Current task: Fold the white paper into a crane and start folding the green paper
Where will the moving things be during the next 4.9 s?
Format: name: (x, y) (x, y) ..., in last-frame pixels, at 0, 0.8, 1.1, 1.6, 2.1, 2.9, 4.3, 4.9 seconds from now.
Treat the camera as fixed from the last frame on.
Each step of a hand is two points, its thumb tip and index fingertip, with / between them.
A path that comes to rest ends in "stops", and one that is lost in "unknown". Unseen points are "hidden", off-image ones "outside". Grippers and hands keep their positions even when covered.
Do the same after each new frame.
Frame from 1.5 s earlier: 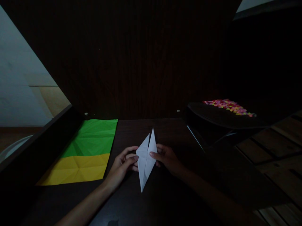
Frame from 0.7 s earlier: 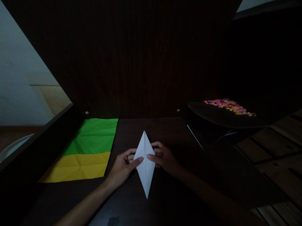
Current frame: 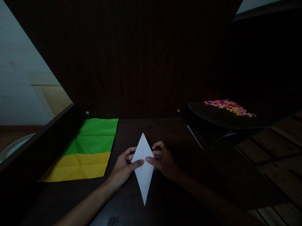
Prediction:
folded white paper: (144, 165) (141, 159) (142, 159) (148, 166) (151, 164) (151, 164) (148, 169) (144, 169)
left hand: (146, 161)/(142, 150) (141, 154)/(134, 143) (142, 156)/(131, 142) (146, 162)/(140, 154) (141, 155)/(143, 152) (142, 157)/(144, 152) (151, 168)/(145, 153) (145, 167)/(149, 158)
right hand: (147, 159)/(154, 150) (149, 154)/(152, 150) (149, 154)/(151, 150) (146, 159)/(143, 158) (149, 157)/(146, 152) stops

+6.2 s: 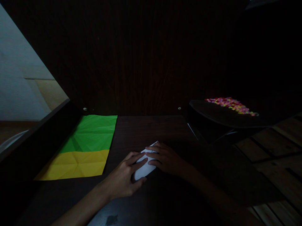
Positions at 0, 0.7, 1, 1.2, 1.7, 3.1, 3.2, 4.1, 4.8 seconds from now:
folded white paper: (145, 163) (145, 162) (145, 156) (144, 154) (145, 155) (143, 155) stops
left hand: (144, 179)/(154, 160) (138, 180)/(155, 169) (142, 181)/(152, 161) (145, 179)/(153, 160) (133, 185)/(150, 161) (139, 158)/(144, 149) (139, 155)/(143, 148) (139, 159)/(147, 157) (144, 167)/(147, 157)
right hand: (150, 162)/(145, 155) (151, 170)/(146, 154) (152, 159)/(148, 154) (152, 155)/(148, 153) (149, 162)/(148, 151) (150, 156)/(146, 153) (150, 155)/(146, 153) (152, 162)/(146, 157) (147, 165)/(144, 156)

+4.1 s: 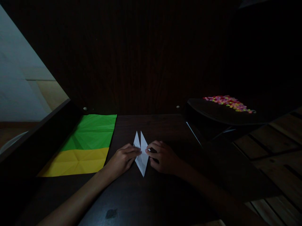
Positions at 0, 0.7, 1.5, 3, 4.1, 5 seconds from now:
left hand: (137, 156)/(145, 155) (142, 164)/(145, 154) (137, 185)/(144, 156) (142, 172)/(150, 162) (143, 164)/(144, 160) (140, 161)/(144, 157)
right hand: (150, 159)/(145, 155) (146, 163)/(143, 154) (152, 157)/(145, 154) (146, 153)/(146, 154) (146, 159)/(148, 159) (147, 156)/(147, 157)

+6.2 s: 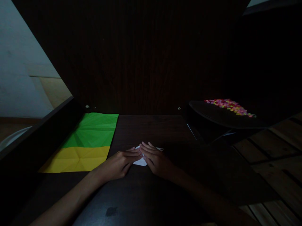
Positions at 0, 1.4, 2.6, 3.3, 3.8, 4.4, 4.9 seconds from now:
left hand: (133, 162)/(149, 158) (134, 155)/(136, 153) (137, 149)/(137, 145) (138, 158)/(140, 145) (140, 162)/(141, 165) (139, 162)/(145, 161) (139, 162)/(146, 158)
right hand: (145, 158)/(136, 149) (147, 155)/(144, 153) (145, 157)/(144, 151) (146, 156)/(145, 145) (144, 162)/(144, 163) (147, 161)/(141, 157) (146, 160)/(144, 164)

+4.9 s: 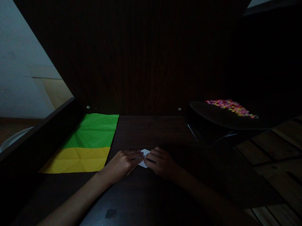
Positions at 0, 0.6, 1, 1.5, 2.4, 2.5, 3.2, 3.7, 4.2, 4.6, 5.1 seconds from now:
left hand: (139, 163)/(146, 159) (142, 167)/(146, 162) (142, 164)/(145, 161) (143, 163)/(145, 162) (146, 161)/(145, 162) (146, 161)/(145, 163) (144, 160)/(143, 163) (144, 160)/(143, 162) (139, 162)/(145, 160) (131, 161)/(141, 163) (141, 162)/(147, 158)
right hand: (146, 161)/(145, 165) (145, 170)/(144, 164) (148, 162)/(147, 162) (148, 162)/(148, 162) (148, 161)/(149, 162) (149, 161)/(150, 162) (149, 162)/(150, 162) (149, 162)/(150, 163) (151, 164)/(147, 163) (152, 162)/(144, 164) (152, 162)/(143, 163)

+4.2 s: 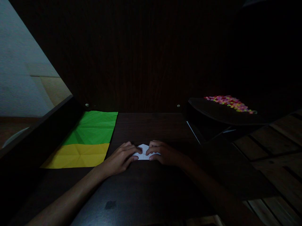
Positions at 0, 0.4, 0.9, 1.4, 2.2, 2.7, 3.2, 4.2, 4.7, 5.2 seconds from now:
folded white paper: (144, 152) (143, 152) (143, 152) (145, 153) (146, 152) (145, 152) (145, 154) (144, 152) (145, 157) (141, 165)
left hand: (138, 157)/(144, 155) (130, 157)/(139, 158) (140, 158)/(146, 153) (141, 162)/(147, 156) (142, 160)/(147, 157) (140, 161)/(151, 156) (137, 164)/(153, 160) (137, 160)/(145, 157) (140, 155)/(145, 155) (145, 160)/(149, 160)
right hand: (149, 159)/(146, 158) (151, 157)/(143, 160) (150, 158)/(141, 159) (158, 157)/(154, 161) (154, 159)/(153, 158) (155, 160)/(152, 158) (153, 163)/(152, 160) (154, 166)/(151, 160) (152, 150)/(150, 147) (151, 152)/(149, 149)

